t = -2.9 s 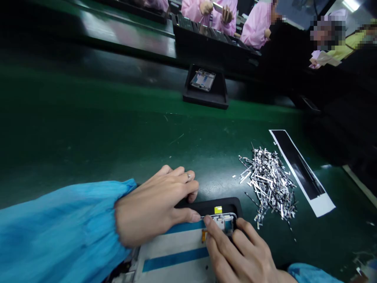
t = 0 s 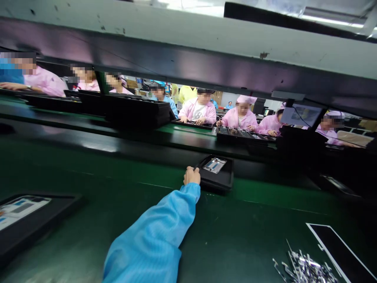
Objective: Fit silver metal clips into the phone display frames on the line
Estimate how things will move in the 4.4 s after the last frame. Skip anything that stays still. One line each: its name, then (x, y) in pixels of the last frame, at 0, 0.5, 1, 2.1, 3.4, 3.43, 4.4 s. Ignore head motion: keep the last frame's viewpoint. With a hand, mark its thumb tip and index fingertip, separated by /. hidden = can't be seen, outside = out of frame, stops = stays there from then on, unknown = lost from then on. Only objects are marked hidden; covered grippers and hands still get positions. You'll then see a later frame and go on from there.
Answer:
black plastic tray: (215, 174) (205, 213) outside hidden hidden hidden hidden
phone display frame with blue strips: (214, 165) (217, 187) outside hidden hidden hidden hidden
left hand: (198, 168)/(194, 168) (180, 178)/(181, 180) outside/(163, 282) outside outside outside outside

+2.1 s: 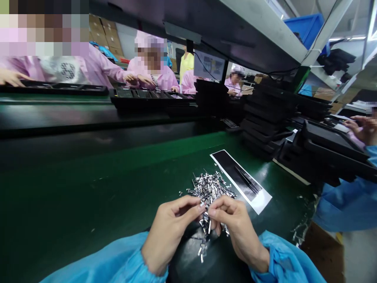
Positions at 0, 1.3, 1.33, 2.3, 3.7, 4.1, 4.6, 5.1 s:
small thin metal clip: (206, 211) (204, 215) (204, 215) (206, 220) (160, 245) (125, 276) (137, 260) (149, 259)
left hand: (206, 203)/(205, 207) (202, 213)/(204, 222) (203, 213)/(205, 223) (206, 216)/(202, 229) (164, 239)/(165, 248) (123, 270)/(133, 276) (123, 259)/(123, 278) (128, 255)/(132, 277)
right hand: (208, 210)/(208, 218) (206, 215)/(207, 226) (207, 214)/(207, 226) (207, 217)/(208, 225) (234, 248)/(226, 244) outside (154, 277)/outside outside

